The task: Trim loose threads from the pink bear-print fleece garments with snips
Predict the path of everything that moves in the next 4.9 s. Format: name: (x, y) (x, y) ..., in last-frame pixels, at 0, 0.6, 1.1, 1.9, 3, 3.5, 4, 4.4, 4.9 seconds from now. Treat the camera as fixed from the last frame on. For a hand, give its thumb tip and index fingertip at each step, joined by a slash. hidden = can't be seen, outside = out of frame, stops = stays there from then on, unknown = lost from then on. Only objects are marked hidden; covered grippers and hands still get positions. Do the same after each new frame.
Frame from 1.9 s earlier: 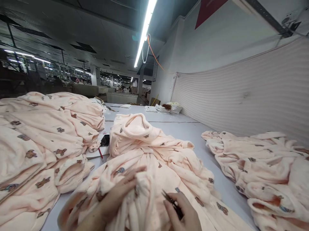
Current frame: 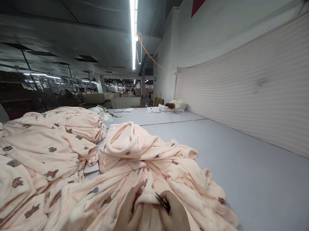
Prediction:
bundle of pink bear-print fleece garments: (142, 183) (143, 183) (143, 183) (141, 184) (143, 185) (155, 179) (156, 190) stops
black thread snips: (164, 203) (161, 198) (159, 205) (178, 195) (196, 177) outside outside outside outside
left hand: (143, 200)/(143, 186) (144, 194)/(149, 195) (145, 191)/(151, 193) (130, 177)/(138, 180) unknown
right hand: (162, 205)/(159, 203) (160, 200)/(156, 197) (157, 206)/(155, 202) (173, 191)/(172, 199) (193, 175)/(188, 170) outside/(180, 230) outside outside/(214, 225) outside/(204, 226)

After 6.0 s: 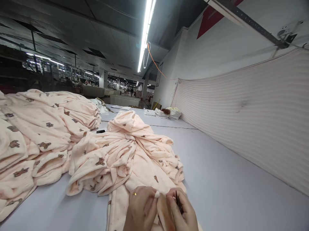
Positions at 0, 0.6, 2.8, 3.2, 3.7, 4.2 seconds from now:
bundle of pink bear-print fleece garments: (133, 164) (133, 164) (135, 171) stops
black thread snips: (178, 201) (168, 203) (183, 220) (180, 219) (164, 229) (168, 220)
left hand: (153, 199)/(157, 200) (150, 191)/(150, 196) (132, 216)/(137, 219) outside/(145, 227) outside (140, 212)/(140, 210)
right hand: (168, 196)/(167, 204) (163, 204)/(160, 195) (183, 216)/(177, 212) (181, 222)/(177, 219) outside/(159, 230) (162, 218)/(164, 220)

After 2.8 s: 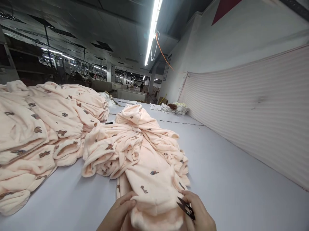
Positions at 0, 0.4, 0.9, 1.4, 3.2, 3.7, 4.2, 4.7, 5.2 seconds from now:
black thread snips: (186, 208) (184, 208) (168, 214) (172, 207) (197, 207) (186, 227) (188, 203) (181, 213) (192, 210)
left hand: (138, 199)/(143, 202) (152, 220)/(151, 210) (141, 216)/(148, 218) (146, 197)/(146, 196) unknown
right hand: (186, 205)/(181, 201) (185, 210)/(181, 207) (167, 217)/(163, 214) (166, 205)/(168, 207) (185, 201)/(183, 208) (183, 229)/(178, 218) (185, 203)/(183, 205) (177, 210)/(173, 203) (184, 208)/(178, 203)

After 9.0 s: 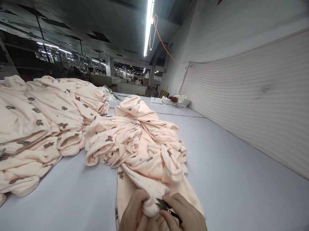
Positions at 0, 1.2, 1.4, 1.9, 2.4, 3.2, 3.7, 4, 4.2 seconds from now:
black thread snips: (167, 208) (176, 200) (176, 189) (173, 192) (177, 202) (183, 216) (188, 197) (186, 207) (191, 194)
left hand: (149, 204)/(150, 207) (152, 202)/(155, 195) (158, 195)/(158, 196) (157, 186)/(155, 196) (159, 180)/(165, 188) (166, 158)/(168, 159) (174, 210)/(171, 190) (169, 202)/(166, 185) (174, 199)/(173, 202)
right hand: (162, 208)/(161, 200) (163, 206)/(166, 188) (169, 184)/(165, 186) (164, 187)/(162, 187) unknown

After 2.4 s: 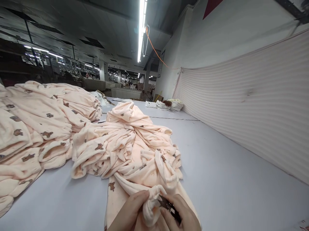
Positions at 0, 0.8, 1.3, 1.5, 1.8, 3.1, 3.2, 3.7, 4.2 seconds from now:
black thread snips: (172, 213) (179, 228) (183, 207) (182, 218) (186, 203) outside outside outside outside
left hand: (152, 191)/(158, 199) (159, 165)/(162, 166) (169, 223)/(165, 200) (164, 214)/(160, 195) (168, 210)/(168, 214) (158, 176)/(161, 173) (153, 179)/(156, 174) outside outside

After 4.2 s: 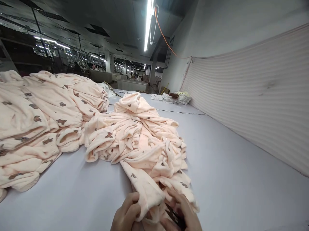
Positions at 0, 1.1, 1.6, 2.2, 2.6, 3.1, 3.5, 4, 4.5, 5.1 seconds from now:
black thread snips: (174, 215) (170, 189) (165, 196) (162, 192) (180, 184) (171, 193) (172, 192) (185, 204) (188, 153) (170, 206)
left hand: (139, 211)/(142, 220) (143, 184)/(149, 188) (143, 182)/(155, 183) (151, 184)/(156, 185) (158, 172)/(159, 179) (160, 178)/(156, 177) (163, 181)/(159, 175) (163, 150)/(161, 145) (171, 180)/(176, 166) (145, 159)/(148, 160)
right hand: (164, 214)/(167, 193) (161, 186)/(160, 183) (158, 194)/(156, 187) (160, 197)/(156, 191) (172, 180)/(170, 183) (165, 191)/(166, 182) (166, 188)/(163, 181) (183, 198)/(179, 189) (185, 149)/(179, 146) (163, 207)/(160, 207)

